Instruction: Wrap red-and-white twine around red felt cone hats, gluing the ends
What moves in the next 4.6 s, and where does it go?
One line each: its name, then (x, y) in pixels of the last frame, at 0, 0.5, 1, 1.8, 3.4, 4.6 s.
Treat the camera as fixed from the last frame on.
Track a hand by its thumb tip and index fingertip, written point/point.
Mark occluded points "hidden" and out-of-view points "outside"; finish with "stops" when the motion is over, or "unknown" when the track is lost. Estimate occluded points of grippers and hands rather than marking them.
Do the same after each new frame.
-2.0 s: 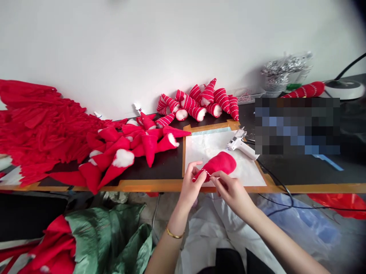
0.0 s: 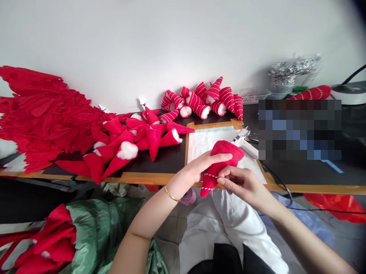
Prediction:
red felt cone hat: (221, 164) (223, 159) (229, 158) (225, 160) stops
red-and-white twine: (217, 178) (223, 174) (222, 175) (227, 171) (231, 168) (233, 167)
left hand: (231, 153)/(232, 162) (222, 145)/(227, 154) (234, 153)/(228, 149) (222, 146)/(225, 151) (232, 153)/(229, 153) (223, 149)/(225, 157)
right hand: (217, 179)/(221, 187) (223, 175)/(228, 184) (222, 175)/(228, 185) (226, 172)/(231, 182) (230, 169)/(233, 179) (234, 167)/(236, 177)

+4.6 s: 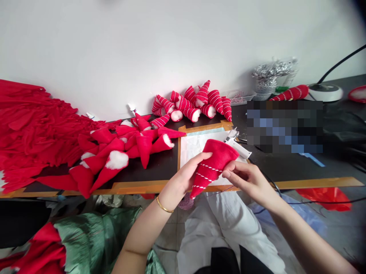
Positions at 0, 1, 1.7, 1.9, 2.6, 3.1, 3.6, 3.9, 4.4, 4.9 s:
red felt cone hat: (212, 164) (249, 40) (216, 170) (215, 170) (217, 174) (215, 174) (220, 170) (216, 166) (218, 172) (215, 174)
red-and-white twine: (221, 172) hidden (227, 169) (228, 169) (227, 172) (228, 169) (227, 168) (232, 164) stops
left hand: (212, 153)/(214, 162) (253, 13)/(283, 47) (211, 157)/(218, 162) (211, 159)/(215, 165) (211, 158)/(219, 161) (211, 158)/(216, 164) (210, 153)/(219, 161) (221, 166)/(220, 160) (210, 162)/(217, 163) (210, 156)/(217, 162)

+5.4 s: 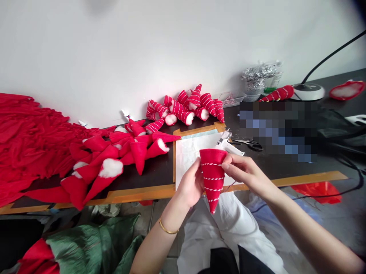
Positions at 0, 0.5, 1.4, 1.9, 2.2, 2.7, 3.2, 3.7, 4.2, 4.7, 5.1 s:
red felt cone hat: (213, 177) (209, 179) (204, 179) (207, 180) (208, 176) (205, 179) (214, 181) (212, 182) (206, 187) (211, 183) (212, 182)
red-and-white twine: (221, 165) (223, 166) (222, 164) (222, 163) (215, 167) (222, 163) (221, 165) (218, 168) (216, 164) (214, 169) (220, 165)
left hand: (202, 157)/(213, 161) (208, 172)/(213, 167) (199, 166)/(211, 166) (199, 163)/(217, 168) (212, 175)/(206, 155) (204, 168)/(212, 167) (191, 162)/(191, 152) (213, 171)/(207, 172) (195, 167)/(191, 168) (209, 170)/(210, 164) (207, 172)/(202, 174)
right hand: (220, 164)/(227, 176) (222, 163)/(228, 174) (222, 163)/(227, 174) (221, 162)/(220, 160) (214, 168)/(218, 169) (222, 160)/(220, 157) (219, 164)/(221, 169) (217, 165)/(214, 162) (215, 165)/(212, 163) (211, 170)/(212, 174) (218, 165)/(217, 163)

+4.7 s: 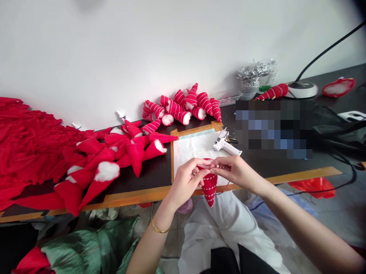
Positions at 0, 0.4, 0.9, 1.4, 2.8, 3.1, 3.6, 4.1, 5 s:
red-and-white twine: (212, 169) (218, 165) (220, 168) (216, 168) (213, 166) (215, 166) (216, 165) (219, 166) (215, 171)
left hand: (207, 170)/(208, 165) (205, 173)/(200, 174) (199, 174)/(193, 174) (201, 171)/(196, 172) (209, 173)/(208, 169) (206, 169)/(204, 168) (204, 173)/(202, 169) (207, 176)/(207, 174) (212, 171)/(216, 162)
right hand: (209, 170)/(210, 175) (216, 165)/(215, 164) (219, 166)/(219, 169) (215, 168)/(219, 172) (211, 165)/(210, 168) (214, 164)/(212, 163) (216, 163)/(217, 170) (218, 163)/(219, 169) (215, 170)/(215, 163)

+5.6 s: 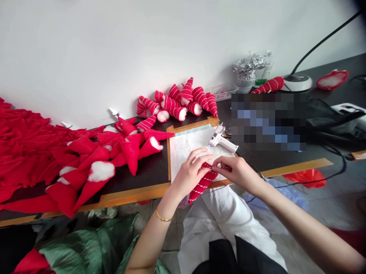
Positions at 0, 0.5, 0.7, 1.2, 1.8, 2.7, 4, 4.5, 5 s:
red-and-white twine: (213, 167) (213, 169) (216, 170) (213, 169) (211, 167) (212, 166) (210, 171) (215, 186) (224, 212)
left hand: (208, 167)/(213, 160) (207, 170)/(214, 169) (207, 169)/(210, 170) (204, 169)/(208, 168) (192, 165)/(193, 161) (205, 174)/(202, 162) (209, 169)/(209, 167) (203, 168)/(202, 167) (205, 167)/(204, 166)

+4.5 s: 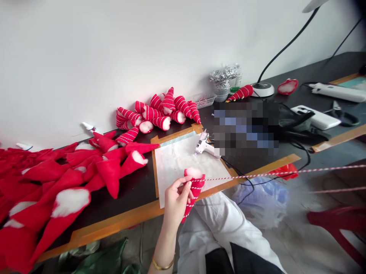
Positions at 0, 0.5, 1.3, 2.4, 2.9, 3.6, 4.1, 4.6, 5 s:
red-and-white twine: (207, 199) (218, 226) stops
black-handled scissors: hidden hidden (228, 185) (210, 195) (231, 143) (228, 145) (228, 145) hidden hidden
white hot glue gun: (206, 146) (206, 146) (206, 146) (206, 146) (206, 146) (206, 146) (214, 147) (233, 195) (235, 192)

